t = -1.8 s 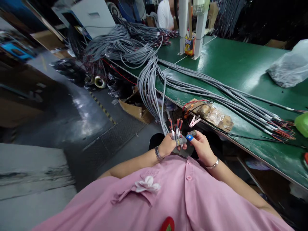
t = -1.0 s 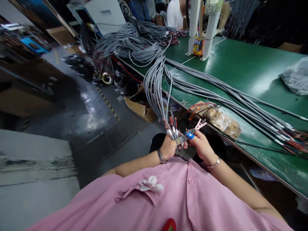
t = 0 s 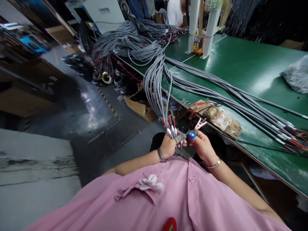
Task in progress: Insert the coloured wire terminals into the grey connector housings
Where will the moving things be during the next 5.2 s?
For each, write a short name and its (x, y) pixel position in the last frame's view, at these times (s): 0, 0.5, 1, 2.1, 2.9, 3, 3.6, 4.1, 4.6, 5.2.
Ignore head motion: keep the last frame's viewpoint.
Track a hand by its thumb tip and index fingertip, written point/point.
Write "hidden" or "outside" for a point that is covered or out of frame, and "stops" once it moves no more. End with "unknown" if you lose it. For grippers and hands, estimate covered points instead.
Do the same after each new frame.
bunch of grey cables with coloured wire ends: (172, 132) (171, 132) (176, 136) (174, 134) (178, 128) (180, 128) (181, 128) (179, 127) stops
left hand: (185, 135)/(184, 138) (184, 134)/(183, 137) (187, 140)/(186, 143) (186, 138)/(185, 141) (191, 136)/(189, 139) (192, 135)/(191, 138) (194, 136)/(191, 139) (193, 134)/(190, 137) stops
right hand: (190, 134)/(190, 136) (189, 141)/(191, 143) (188, 136)/(188, 137) (190, 138)/(191, 140) (207, 123)/(197, 126) (206, 122)/(196, 124) (209, 120)/(198, 124) (207, 122)/(198, 124) (208, 120)/(198, 123) (208, 120)/(197, 122)

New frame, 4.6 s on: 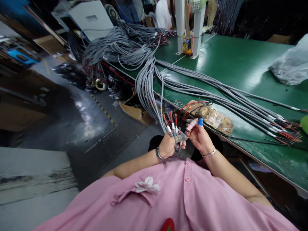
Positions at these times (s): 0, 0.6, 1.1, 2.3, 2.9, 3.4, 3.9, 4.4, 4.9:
bunch of grey cables with coloured wire ends: (172, 130) (170, 130) (170, 130) (170, 131) (170, 132) (167, 130) (169, 130) (169, 135) (176, 139)
left hand: (186, 136)/(184, 138) (185, 134)/(183, 137) (184, 134)/(183, 138) (183, 134)/(183, 135) (184, 134)/(184, 137) (180, 130)/(180, 132) (181, 131)/(181, 134) (181, 137)/(180, 139) (186, 146)/(183, 150)
right hand: (200, 119)/(191, 123) (200, 120)/(190, 122) (200, 119)/(191, 123) (201, 121)/(190, 125) (200, 120)/(193, 123) (198, 120)/(192, 124) (198, 120)/(193, 123) (190, 134)/(188, 139) (185, 139)/(186, 142)

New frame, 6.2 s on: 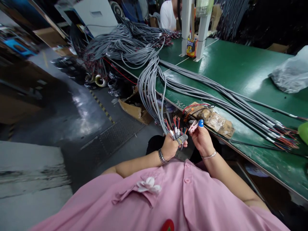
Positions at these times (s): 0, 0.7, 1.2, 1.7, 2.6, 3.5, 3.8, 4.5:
bunch of grey cables with coloured wire ends: (175, 133) (170, 135) (170, 146) (157, 142) (176, 140) (171, 139) (168, 137) (168, 137)
left hand: (188, 136)/(185, 138) (183, 140)/(184, 137) (183, 155)/(184, 145) (170, 143)/(176, 141) (188, 146)/(183, 148) (184, 144)/(180, 144) (182, 142)/(180, 144) (182, 142)/(179, 145)
right hand: (200, 121)/(195, 127) (203, 128)/(195, 132) (179, 149)/(178, 143) (197, 146)/(198, 143) (184, 139)/(186, 140) (181, 140)/(183, 142) (182, 139)/(184, 141) (180, 138)/(181, 139)

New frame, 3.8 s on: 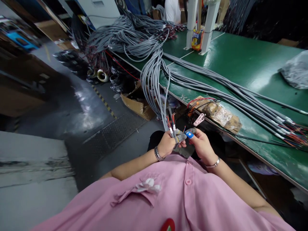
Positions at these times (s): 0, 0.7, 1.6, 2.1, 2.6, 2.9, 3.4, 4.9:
left hand: (187, 136)/(185, 139) (186, 136)/(183, 140) (183, 133)/(182, 137) (182, 131)/(181, 134) (182, 131)/(180, 135) (182, 132)/(180, 135) (183, 134)/(180, 138) (185, 137)/(181, 140)
right hand: (187, 133)/(188, 135) (185, 132)/(186, 133) (187, 133)/(188, 135) (186, 136)/(187, 138) (187, 136)/(186, 136) (187, 135)/(186, 135) (193, 132)/(192, 132) (190, 133)/(192, 129)

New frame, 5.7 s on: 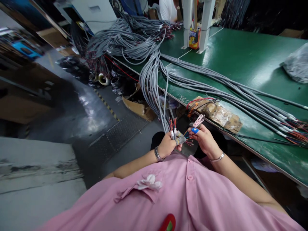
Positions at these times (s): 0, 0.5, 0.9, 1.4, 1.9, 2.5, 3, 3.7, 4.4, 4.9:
bunch of grey cables with coloured wire ends: (174, 133) (178, 137) (178, 137) (179, 136) (174, 131) (181, 126) (181, 125) (178, 127) (179, 125) (177, 127)
left hand: (187, 139)/(182, 143) (189, 144)/(183, 146) (190, 143)/(184, 146) (190, 144)/(184, 146) (188, 139)/(183, 143) (196, 134)/(190, 138) (194, 134)/(190, 137) stops
right hand: (192, 130)/(192, 126) (186, 134)/(187, 129) (189, 136)/(190, 128) (186, 137)/(186, 131) (201, 126)/(195, 127) (203, 118)/(193, 122) (207, 116)/(197, 119) (205, 117)/(198, 121) (205, 118)/(197, 118) (206, 118)/(198, 122)

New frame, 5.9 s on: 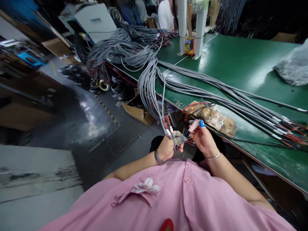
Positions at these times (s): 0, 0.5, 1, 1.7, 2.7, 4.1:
bunch of grey cables with coloured wire ends: (170, 132) (171, 130) (171, 131) (170, 132) (174, 141) (167, 135)
left hand: (185, 137)/(183, 140) (186, 136)/(184, 138) (186, 136)/(184, 139) (186, 135)/(183, 138) (189, 145)/(185, 147) (182, 137)/(181, 140)
right hand: (202, 122)/(193, 124) (201, 122)/(191, 124) (203, 121)/(194, 125) (200, 123)/(193, 124) (190, 139)/(191, 140) (186, 138)/(189, 140)

